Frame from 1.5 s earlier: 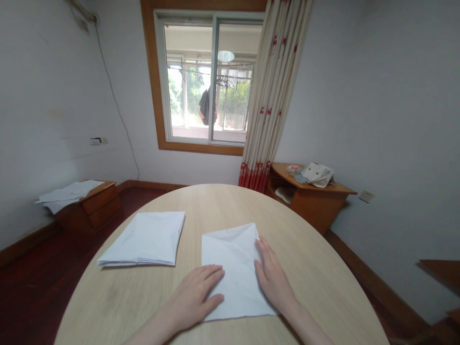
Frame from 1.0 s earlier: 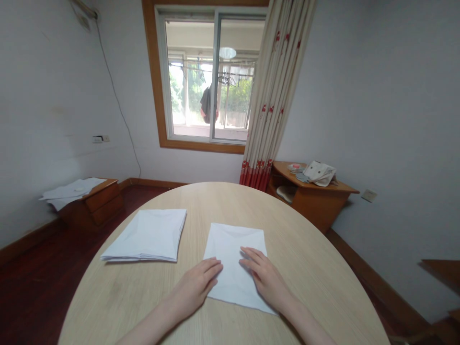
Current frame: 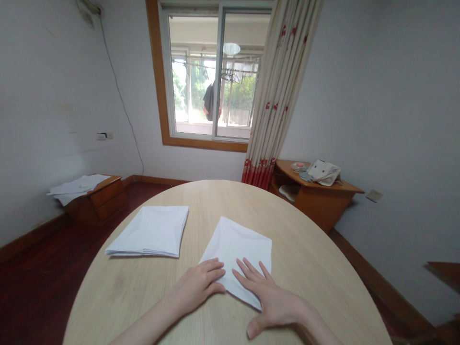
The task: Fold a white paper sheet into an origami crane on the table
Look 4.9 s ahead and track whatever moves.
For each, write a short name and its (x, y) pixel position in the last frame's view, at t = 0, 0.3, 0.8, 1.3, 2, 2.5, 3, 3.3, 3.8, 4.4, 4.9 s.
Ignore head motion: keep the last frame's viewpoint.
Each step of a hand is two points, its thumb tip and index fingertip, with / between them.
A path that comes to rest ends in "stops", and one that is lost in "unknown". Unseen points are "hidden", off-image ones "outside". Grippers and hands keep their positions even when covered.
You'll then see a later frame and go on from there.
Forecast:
left hand: (225, 290)/(229, 273) (224, 281)/(230, 276) (222, 273)/(223, 270) (217, 270)/(220, 270) (216, 271)/(217, 273) (217, 282)/(218, 285) (216, 286)/(218, 287) (216, 287)/(217, 290) (220, 290)/(220, 294) (217, 295)/(226, 290) (219, 298)/(235, 288)
right hand: (248, 339)/(231, 271) outside/(229, 277) (256, 326)/(235, 280) (248, 274)/(248, 285) (249, 258)/(250, 269) (255, 259)/(258, 272) (253, 256)/(257, 264) (256, 254)/(260, 264) (240, 269)/(235, 262) (242, 273)/(240, 277) (241, 273)/(238, 277)

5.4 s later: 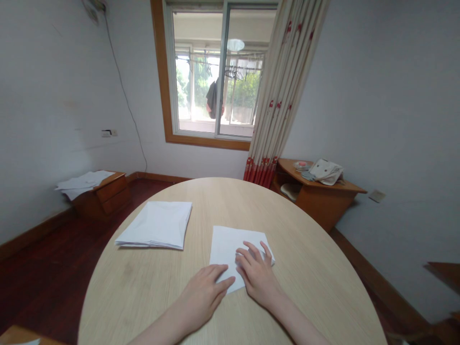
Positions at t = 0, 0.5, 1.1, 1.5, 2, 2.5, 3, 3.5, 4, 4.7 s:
white paper sheet: (235, 257) (233, 255) (232, 256) (233, 254) (230, 255) (225, 256) (222, 257) stops
left hand: (223, 289)/(236, 281) (220, 286)/(233, 278) (230, 285)/(233, 279) (229, 288)/(231, 273) (218, 298)/(226, 274) (218, 313)/(229, 281) (228, 301)/(232, 282) (226, 289)/(233, 269) (221, 280)/(232, 268) (220, 280)/(232, 267)
right hand: (240, 265)/(237, 264) (245, 270)/(229, 256) (246, 274)/(227, 255) (245, 273)/(227, 255) (246, 269)/(226, 253) (243, 265)/(231, 247) (236, 259)/(243, 233) (243, 255)/(243, 234) (242, 264)/(243, 236) (228, 301)/(232, 250)

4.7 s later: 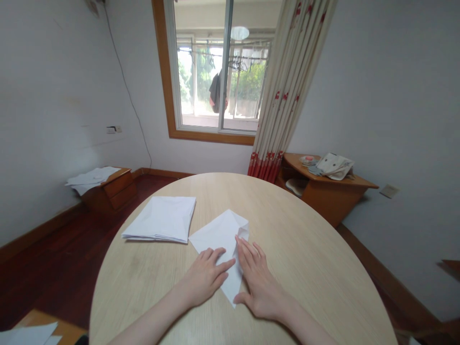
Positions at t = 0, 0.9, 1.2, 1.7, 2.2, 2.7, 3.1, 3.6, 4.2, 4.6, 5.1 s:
white paper sheet: (225, 250) (229, 247) (229, 246) (231, 248) (233, 249) (234, 256) (221, 266) (208, 265) (211, 266) (209, 268) (208, 272)
left hand: (224, 273)/(236, 261) (231, 295)/(233, 258) (225, 294)/(236, 268) (220, 301)/(243, 274) (232, 292)/(240, 282) (233, 279)/(236, 277) (229, 288)/(230, 293) (224, 280)/(219, 270) (212, 282)/(211, 275) (208, 281)/(201, 253) (236, 288)/(239, 287)
right hand: (232, 294)/(236, 244) (252, 258)/(236, 245) (261, 255)/(249, 257) (266, 263)/(247, 256) (260, 273)/(252, 275) (263, 278)/(257, 282) (258, 275)/(259, 286) (243, 263)/(247, 273) (244, 274)/(248, 281) stops

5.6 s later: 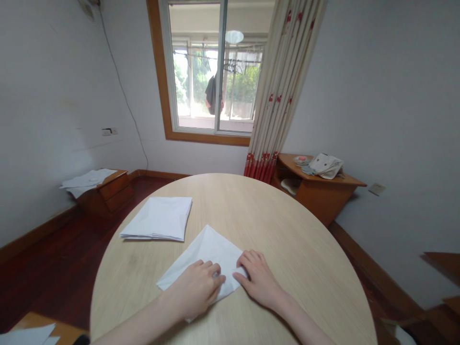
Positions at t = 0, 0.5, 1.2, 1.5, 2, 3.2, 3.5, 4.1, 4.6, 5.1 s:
white paper sheet: (202, 270) (204, 291) (210, 286) (211, 287) (210, 287) stops
left hand: (219, 285)/(222, 285) (223, 297)/(228, 303) (223, 294)/(233, 287) (224, 294)/(234, 288) (224, 291)/(232, 284) (223, 285)/(232, 281) stops
right hand: (236, 272)/(238, 272) (238, 272)/(237, 274) (234, 271)/(237, 270) (239, 270)/(236, 271) (238, 268)/(232, 257) (242, 264)/(249, 276) (243, 257)/(250, 268) (244, 250)/(250, 262) (247, 243)/(250, 254) (245, 242)/(246, 249)

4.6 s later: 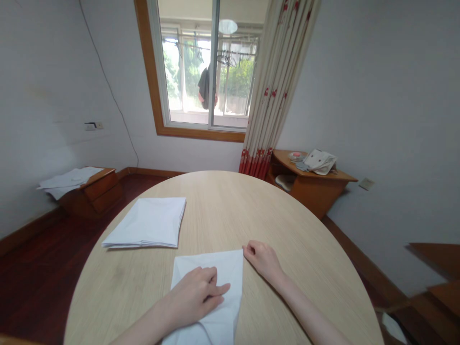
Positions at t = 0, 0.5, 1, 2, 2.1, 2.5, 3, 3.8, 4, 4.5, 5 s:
white paper sheet: (205, 297) (204, 298) (205, 301) (216, 310) (215, 310) (216, 311) (215, 310) (215, 311) (215, 311) (212, 308) (210, 297)
left hand: (224, 297)/(232, 292) (223, 298)/(230, 292) (230, 292)/(228, 288) (236, 285)/(233, 263) (235, 285)/(233, 264) (234, 286)/(233, 267) (236, 289)/(235, 267) (236, 289)/(232, 269) (237, 289)/(232, 268) (234, 285)/(225, 262) (224, 259)/(224, 255)
right hand: (246, 246)/(249, 258) (244, 245)/(246, 253) (237, 246)/(241, 251) (237, 248)/(236, 252) (237, 248)/(236, 253) (238, 248)/(236, 255) (237, 246)/(238, 257) (240, 248)/(241, 260) (241, 246)/(240, 260) (235, 253)/(239, 267) (243, 242)/(246, 255)

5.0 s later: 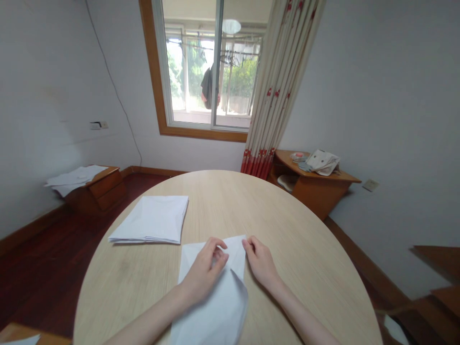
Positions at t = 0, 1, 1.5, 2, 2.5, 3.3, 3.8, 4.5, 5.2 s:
white paper sheet: (211, 291) (212, 282) (217, 280) (221, 275) (232, 261) (232, 252) (236, 250) (234, 247) (223, 240)
left hand: (225, 255)/(226, 251) (225, 282)/(238, 270) (231, 290)/(244, 277) (225, 284)/(239, 267) (219, 311)/(219, 269) (213, 286)/(211, 270) (214, 273)/(216, 267) (217, 273)/(217, 265) (220, 261)/(216, 261)
right hand: (244, 239)/(248, 252) (250, 246)/(241, 243) (256, 256)/(247, 262) (246, 268)/(238, 254) (254, 257)/(245, 247) (237, 307)/(227, 269) (258, 312)/(233, 277) (239, 271)/(233, 277) (238, 241)/(246, 245)

